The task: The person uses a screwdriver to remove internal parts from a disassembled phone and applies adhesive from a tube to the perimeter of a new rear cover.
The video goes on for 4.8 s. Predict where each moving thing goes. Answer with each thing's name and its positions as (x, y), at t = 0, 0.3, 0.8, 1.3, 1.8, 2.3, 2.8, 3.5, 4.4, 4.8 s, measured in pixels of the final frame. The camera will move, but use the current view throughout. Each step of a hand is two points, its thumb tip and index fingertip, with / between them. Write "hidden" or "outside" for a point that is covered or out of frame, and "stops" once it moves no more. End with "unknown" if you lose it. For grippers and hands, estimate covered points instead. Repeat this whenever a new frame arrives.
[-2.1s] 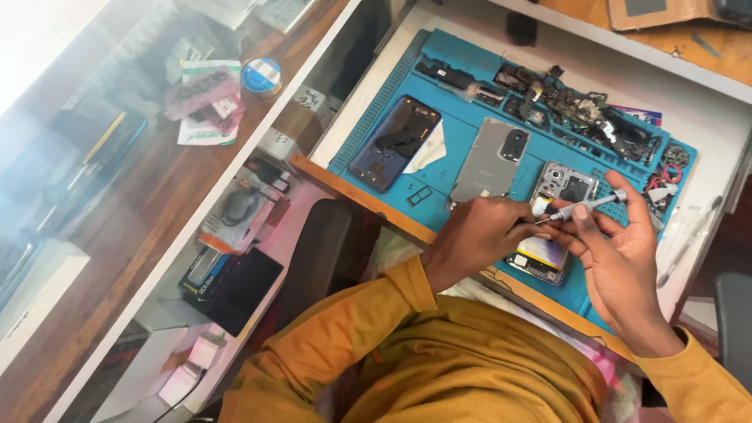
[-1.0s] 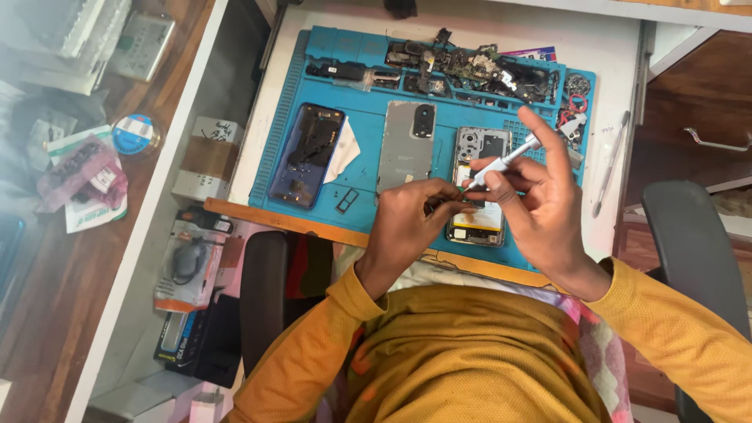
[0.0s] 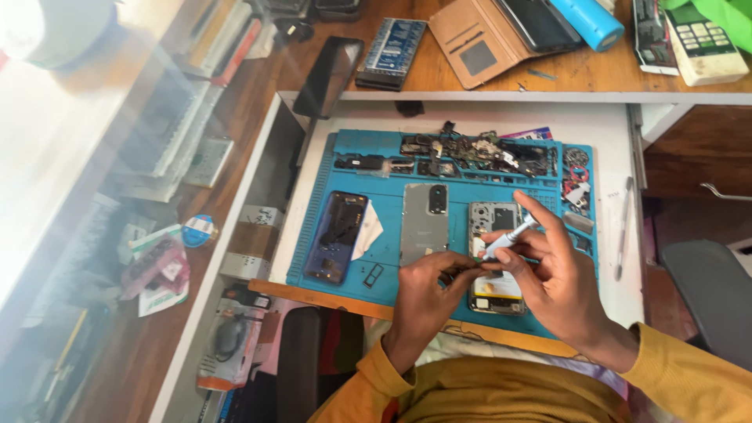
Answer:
silver precision screwdriver: (509, 239) (508, 238) (504, 248) (512, 239) (514, 239) (506, 245) (523, 213) (504, 168) (485, 179) (474, 190)
left hand: (479, 270)/(475, 261) (477, 271)/(472, 263) (477, 272)/(471, 268) (479, 267)/(474, 260) (486, 271)/(478, 262) (483, 272)/(476, 263) (500, 292)/(446, 210) (480, 291)/(476, 262) (477, 292)/(473, 267) (476, 297)/(472, 271)
right hand: (500, 257)/(517, 194) (503, 256)/(518, 195) (499, 266)/(517, 205) (507, 257)/(526, 193) (509, 255)/(524, 193) (502, 261)/(515, 200) (518, 228)/(540, 166) (499, 177)/(510, 125) (486, 189)/(471, 153) (495, 192)/(458, 160)

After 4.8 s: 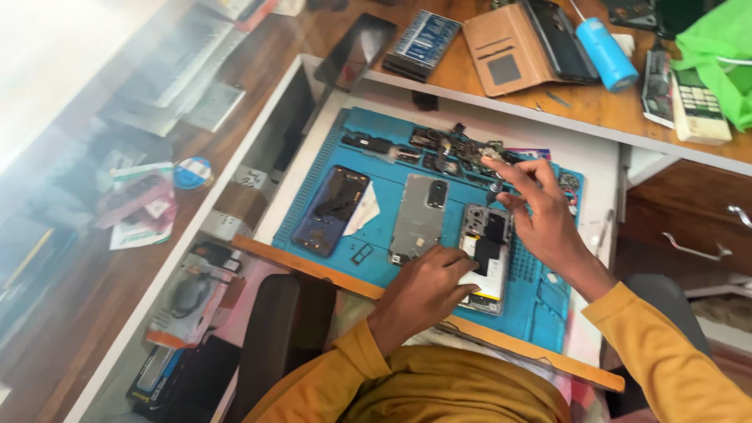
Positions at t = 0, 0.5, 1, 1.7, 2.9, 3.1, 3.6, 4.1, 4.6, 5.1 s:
silver precision screwdriver: (495, 188) (504, 177) (498, 182) (496, 186) (532, 232) (522, 231) (532, 234) stops
grey phone rear cover: (418, 219) (418, 219) (418, 219) (418, 219) (418, 219) (418, 219) (418, 219) (430, 221) (434, 223) (437, 229)
left hand: (475, 290)/(474, 266) (474, 291)/(473, 267) (473, 289)/(471, 264) (431, 240)/(416, 215) (409, 250)/(416, 247) (406, 248)/(421, 242) (420, 254)/(421, 250) (407, 248)/(415, 238) (424, 276)/(415, 262) (433, 286)/(428, 258)
right hand: (509, 196)/(485, 157) (501, 192)/(484, 156) (497, 187)/(483, 155) (493, 189)/(486, 154) (513, 223)/(520, 204) (514, 220)/(523, 197) (507, 210)/(518, 184) (426, 226)/(458, 171) (422, 216)/(472, 214) (422, 203)/(465, 210)

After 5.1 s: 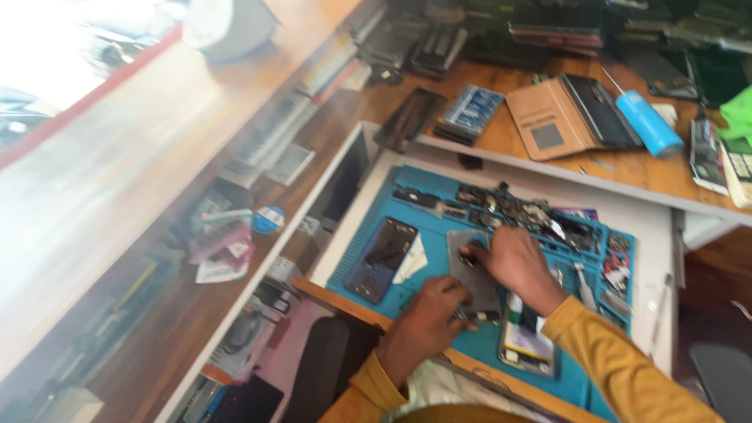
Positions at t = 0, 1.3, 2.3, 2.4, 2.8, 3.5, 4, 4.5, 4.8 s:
grey phone rear cover: (474, 276) (490, 228) (500, 297) (500, 299) (486, 307) (472, 318) (475, 317) (473, 322) (480, 311)
black oval camera lens cover: (471, 255) (508, 208) (506, 260) (510, 262) (513, 275) (505, 288) (508, 290) (510, 286) (505, 280)
left hand: (475, 331)/(470, 302) (485, 298)/(470, 292) (499, 275)/(505, 256) (493, 274)/(501, 265) (494, 290)/(502, 267) (488, 268)/(508, 285) (495, 274)/(511, 280) (510, 298)/(510, 290) (502, 287)/(499, 287)
right hand: (462, 250)/(504, 258) (501, 206)/(508, 201) (508, 266)/(515, 219) (509, 271)/(514, 220) (510, 278)/(511, 221) (503, 288)/(496, 258) (502, 294)/(486, 250) (509, 286)/(496, 234) (533, 257)/(503, 227)

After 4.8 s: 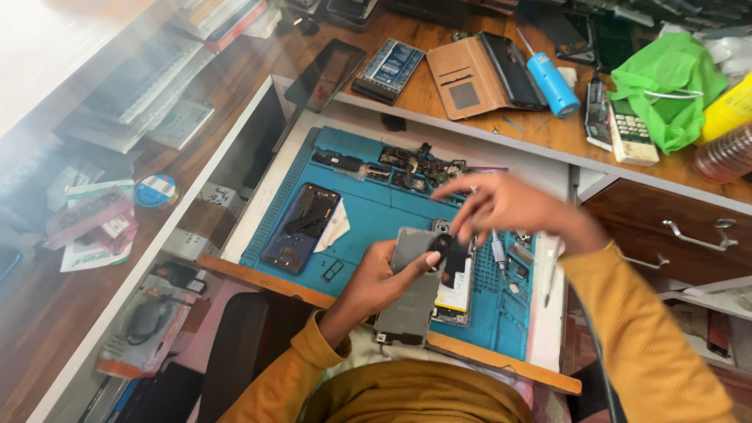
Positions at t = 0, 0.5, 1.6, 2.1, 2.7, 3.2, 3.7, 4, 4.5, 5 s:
grey phone rear cover: (412, 286) (384, 269) (394, 277) (395, 274) (458, 219) (412, 247) (363, 226) (360, 227) (361, 226) (352, 223)
blue rotary tool with thin metal rod: (552, 83) (551, 76) (453, 282) (453, 282) (515, 245) (474, 247) (446, 308) (448, 299) (453, 294) (457, 296)
black oval camera lens cover: (437, 251) (389, 234) (398, 233) (398, 255) (380, 248) (374, 239) hidden hidden hidden hidden
left hand: (434, 259)/(431, 259) (383, 234)/(392, 201) (390, 223)/(414, 218) (407, 236)/(418, 228) (397, 241)/(391, 214) (422, 252)/(438, 233) (361, 213)/(406, 206) (357, 212)/(401, 205) (360, 213)/(400, 210) (347, 211)/(388, 202)
right hand: (464, 227)/(435, 196) (534, 80)/(557, 78) (419, 288)/(431, 258) (422, 287)/(434, 265) (478, 239)/(503, 225) (440, 249)/(456, 228) (428, 305)/(426, 286) (431, 302)/(436, 288) (434, 300)/(436, 286) (437, 303)/(438, 280)

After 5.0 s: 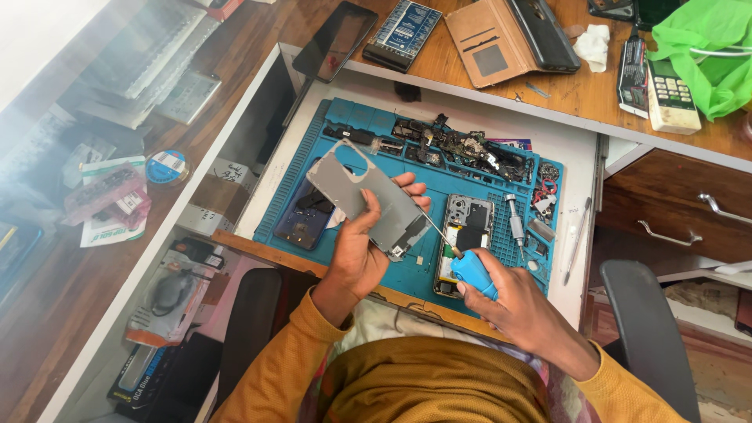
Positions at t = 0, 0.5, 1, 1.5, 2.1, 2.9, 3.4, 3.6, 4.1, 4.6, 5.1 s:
grey phone rear cover: (369, 200) (373, 199) (362, 200) (350, 211) (348, 215) (347, 216) (346, 215) (341, 215) (344, 216) (342, 219) (331, 217)
blue rotary tool with thin metal rod: (478, 280) (480, 279) (483, 281) (477, 297) (477, 295) (482, 289) (463, 329) (467, 327) (464, 327) (463, 326) (467, 321)
left hand: (364, 187)/(408, 178) (371, 188)/(415, 184) (359, 185)/(399, 175) (418, 227)/(384, 180) (421, 226)/(384, 183) (380, 202)/(392, 173) (369, 199)/(376, 174) (370, 199)/(372, 173) (374, 197)/(376, 178) (373, 200)/(373, 175) (373, 195)/(380, 167)
right hand: (457, 285)/(458, 260) (460, 286)/(464, 267) (463, 290)/(464, 262) (453, 294)/(452, 265) (453, 289)/(453, 269) (461, 279)/(456, 258) (441, 319)/(435, 304) (444, 316)/(439, 303) (441, 318)/(436, 297) (437, 317)/(437, 297) (448, 314)/(441, 296)

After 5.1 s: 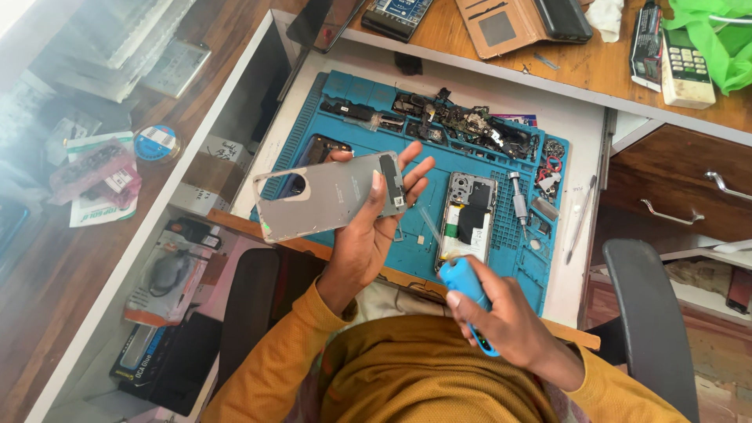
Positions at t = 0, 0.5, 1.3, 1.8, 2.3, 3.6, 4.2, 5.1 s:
grey phone rear cover: (330, 196) (334, 197) (338, 197) (342, 198) (344, 199) (351, 200) (347, 212) (336, 207)
blue rotary tool with thin metal rod: (470, 303) (467, 307) (467, 308) (469, 307) (465, 305) (466, 303) (456, 324) (455, 325)
left hand: (374, 173)/(382, 144) (378, 176)/(369, 150) (384, 179)/(371, 155) (389, 182)/(377, 157) (388, 183)/(375, 157) (389, 183)/(384, 162) (371, 190)/(418, 157) (357, 186)/(381, 146)
right hand: (450, 296)/(443, 277) (443, 299)/(440, 274) (443, 302)/(439, 271) (446, 296)/(442, 281) (445, 293)/(442, 275) (445, 290)/(443, 275) (439, 313)/(426, 291) (435, 316)/(426, 295)

